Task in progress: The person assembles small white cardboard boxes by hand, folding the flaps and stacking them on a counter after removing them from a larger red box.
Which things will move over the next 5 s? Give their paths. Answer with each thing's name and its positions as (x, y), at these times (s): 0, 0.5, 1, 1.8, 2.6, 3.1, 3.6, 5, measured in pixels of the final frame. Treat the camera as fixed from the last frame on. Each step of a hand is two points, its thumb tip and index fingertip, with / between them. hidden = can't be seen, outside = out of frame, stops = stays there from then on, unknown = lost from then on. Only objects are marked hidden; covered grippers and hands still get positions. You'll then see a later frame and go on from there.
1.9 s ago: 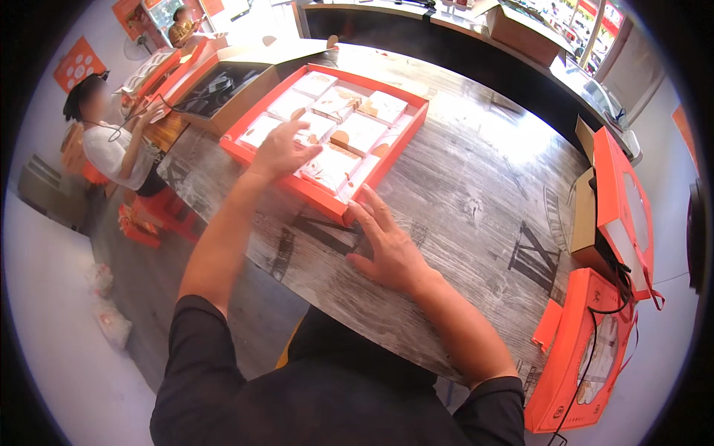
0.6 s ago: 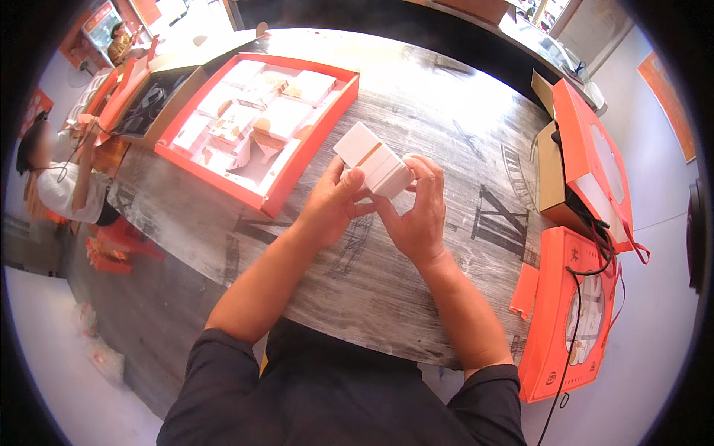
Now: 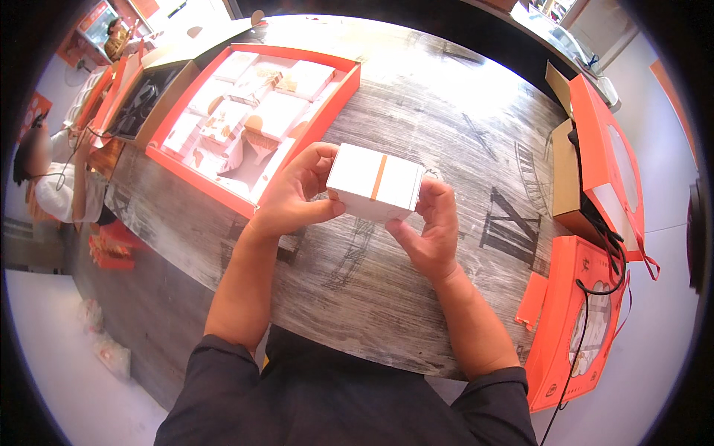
small white box with gold stripe and drawing: (375, 182) (381, 184) (387, 179) (397, 169) (396, 172) (392, 178) (392, 182) (396, 167)
left hand: (348, 205)/(348, 155) (351, 205)/(344, 167) (356, 201)/(350, 166) (358, 184)/(354, 157) (359, 186)/(357, 152) (327, 175)/(332, 136) (348, 171)/(339, 156) (350, 176)/(333, 124)
right hand: (383, 224)/(410, 185) (389, 219)/(411, 185) (397, 213)/(420, 191) (413, 194)/(416, 176) (415, 191)/(414, 179) (413, 196)/(416, 183) (423, 188)/(431, 170) (435, 183)/(448, 169)

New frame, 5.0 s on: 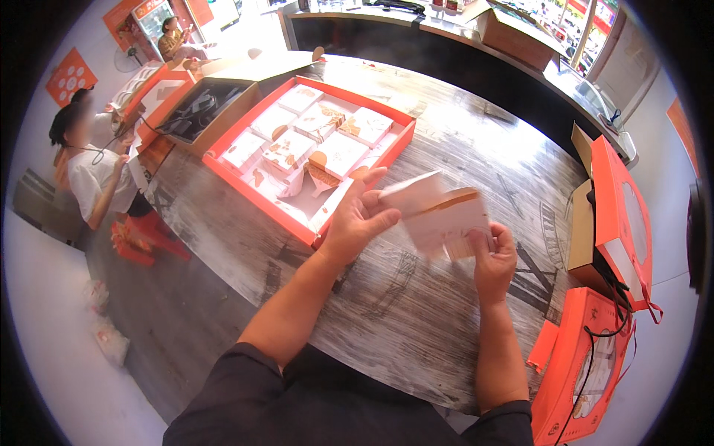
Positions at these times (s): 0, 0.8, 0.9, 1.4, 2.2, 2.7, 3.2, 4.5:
small white box with gold stripe and drawing: (440, 217) (421, 216) (420, 217) (488, 195) (515, 201) stops
small white box with gold semicircle and flowers: (337, 156) (337, 156) (337, 156) (337, 156) (337, 156) (338, 152) (370, 123) (435, 217)
left hand: (402, 220)/(390, 173) (408, 219)/(409, 210) (408, 220)/(409, 212) (384, 196)/(388, 183) (336, 166)/(312, 143) (341, 174)/(316, 147) (362, 155)/(331, 118) (408, 218)/(400, 208)
right hand: (469, 234)/(481, 223) (430, 255)/(439, 258) (428, 257)/(437, 258) (487, 225)/(476, 217) (421, 254)/(423, 241) (422, 256)/(423, 241) (424, 255)/(427, 236) (446, 243)/(456, 224)

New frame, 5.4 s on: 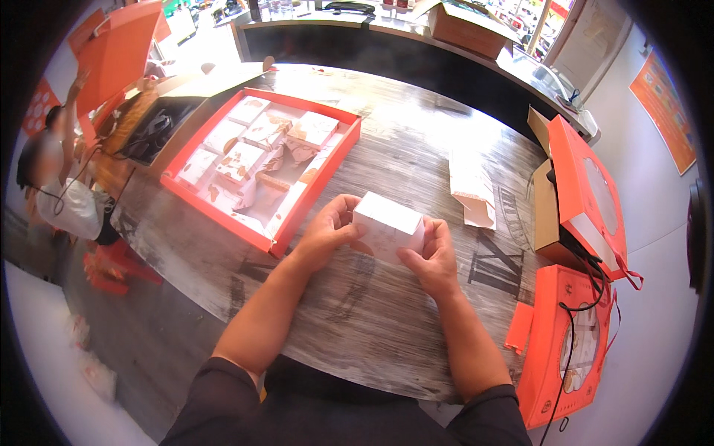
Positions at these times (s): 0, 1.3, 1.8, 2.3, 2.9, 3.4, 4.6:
small white box with gold semicircle and flowers: (388, 226) (397, 223) (398, 225) (395, 228) (396, 225) (395, 228) (406, 217)
left hand: (367, 225)/(367, 205) (362, 220)/(365, 206) (362, 221)/(364, 201) (360, 226)/(362, 193) (352, 209)/(345, 171) (371, 225)/(352, 191) (373, 230)/(365, 207)
right hand: (397, 251)/(419, 229) (415, 232)/(425, 220) (415, 233)/(425, 222) (411, 236)/(424, 222) (425, 228)/(429, 214) (418, 232)/(424, 220) (435, 224)/(441, 212)

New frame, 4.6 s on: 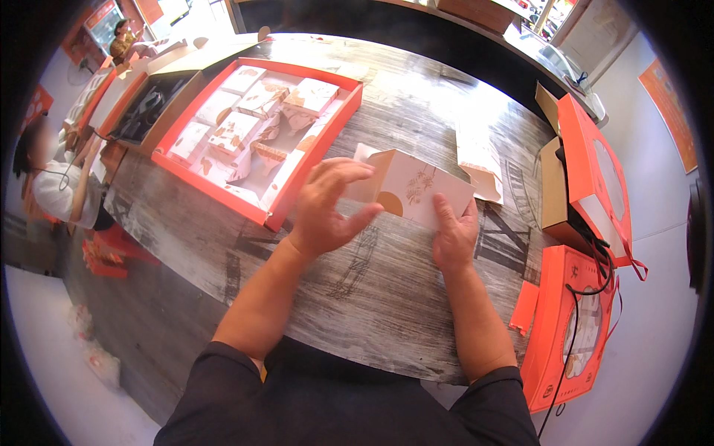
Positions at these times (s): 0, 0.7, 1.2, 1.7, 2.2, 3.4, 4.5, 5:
small white box with gold semicircle and flowers: (411, 187) (410, 185) (396, 179) (381, 178) (382, 202) (442, 152) stops
small white box with gold band: (312, 97) (312, 97) (312, 97) (312, 97) (312, 97) (312, 97) (371, 139) (375, 193)
left hand: (376, 201)/(367, 176) (380, 193)/(341, 141) (352, 175)/(332, 147) (367, 182)/(367, 166) (361, 187)/(357, 159) (322, 108)/(295, 88) (327, 141)/(358, 134) (336, 163)/(366, 174)
right hand: (441, 195)/(447, 183) (446, 193)/(443, 185) (438, 197)/(430, 183) (442, 193)/(438, 180) (391, 230)/(390, 225) (383, 230)/(382, 216) (390, 221)/(393, 199) (400, 218)/(416, 189)

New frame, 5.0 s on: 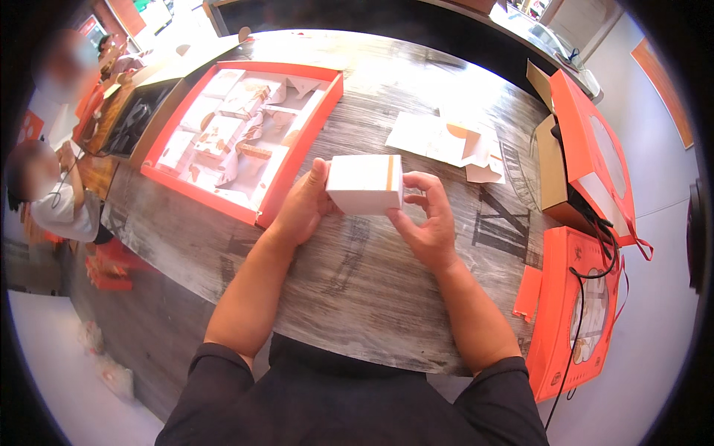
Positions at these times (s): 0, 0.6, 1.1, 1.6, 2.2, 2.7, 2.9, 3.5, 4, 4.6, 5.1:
small white box with gold band: (365, 184) (384, 180) (382, 181) (373, 189) (378, 187) (383, 184) (380, 186) (381, 198) (386, 200) (383, 204) (363, 216)
left hand: (320, 158)/(353, 166) (347, 186)/(352, 158) (348, 194)/(348, 153) (322, 183)/(329, 142) (345, 184)/(328, 141) (352, 191)/(321, 133) (349, 194)/(322, 134) (341, 180)/(337, 162) (364, 215)/(358, 171) (357, 202)/(359, 187) (344, 197)/(349, 173)
right hand: (391, 209)/(406, 177) (397, 200)/(407, 179) (399, 205)/(410, 181) (392, 215)/(404, 192) (403, 200)/(410, 181) (416, 192)/(420, 179) (415, 194)/(419, 182) (415, 195)/(426, 173) (421, 187)/(430, 179) (415, 192)/(432, 175) (401, 202)/(413, 184)

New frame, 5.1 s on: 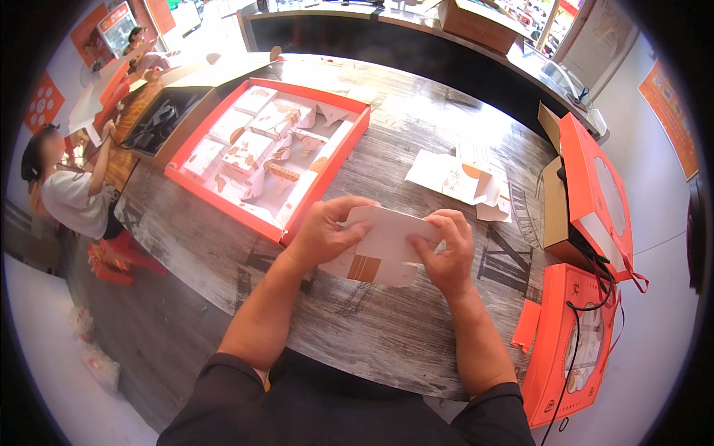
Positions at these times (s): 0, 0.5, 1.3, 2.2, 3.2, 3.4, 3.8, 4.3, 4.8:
small white box with gold band: (383, 245) (380, 205) (470, 170) stops
small white box with gold leaf pattern: (248, 153) (248, 153) (248, 153) (246, 151) (382, 187) (391, 214) (391, 221) (396, 217) (398, 218)
left hand: (365, 225)/(371, 203) (368, 211)/(372, 202) (353, 196)/(344, 170) (254, 168)/(229, 148) (351, 212)/(350, 157) (359, 235)/(371, 178) (358, 243)/(386, 194) (377, 231)/(368, 191) (378, 232)/(366, 203)
right hand: (416, 235)/(428, 219) (415, 233)/(420, 239) (426, 219)/(420, 222) (395, 245)/(397, 241) (414, 231)/(417, 215) (418, 228)/(421, 210) (416, 234)/(419, 211) (420, 241)/(433, 197) (438, 234)/(442, 201)

